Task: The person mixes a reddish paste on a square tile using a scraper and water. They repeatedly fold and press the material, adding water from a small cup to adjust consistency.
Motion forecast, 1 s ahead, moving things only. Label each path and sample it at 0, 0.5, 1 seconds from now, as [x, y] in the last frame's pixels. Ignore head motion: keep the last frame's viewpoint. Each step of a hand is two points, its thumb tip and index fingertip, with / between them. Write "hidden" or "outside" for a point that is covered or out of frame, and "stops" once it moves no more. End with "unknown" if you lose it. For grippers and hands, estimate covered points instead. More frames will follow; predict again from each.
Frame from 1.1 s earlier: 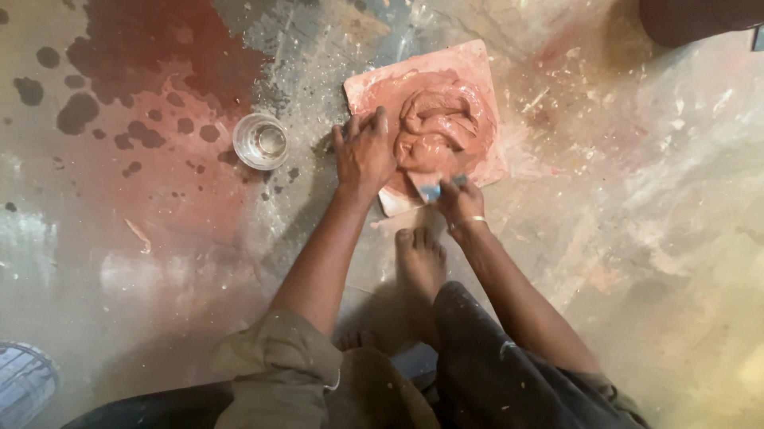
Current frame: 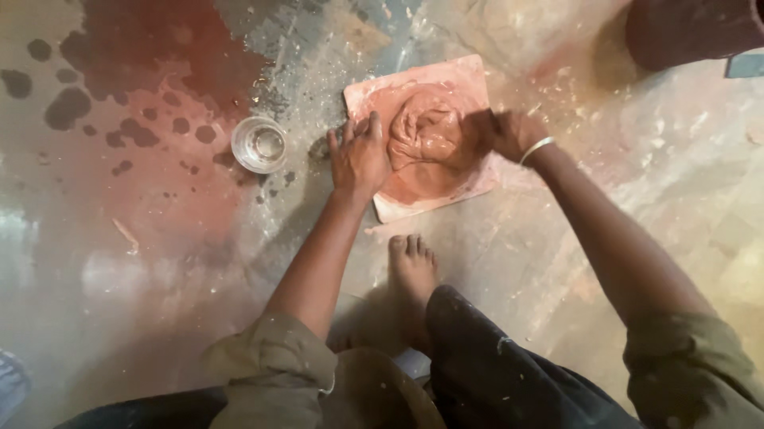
scraper with blue handle: [480, 129] [480, 122] [469, 88]
right hand: [465, 132]/[479, 136] [461, 140]/[458, 131] [444, 105]/[439, 99]

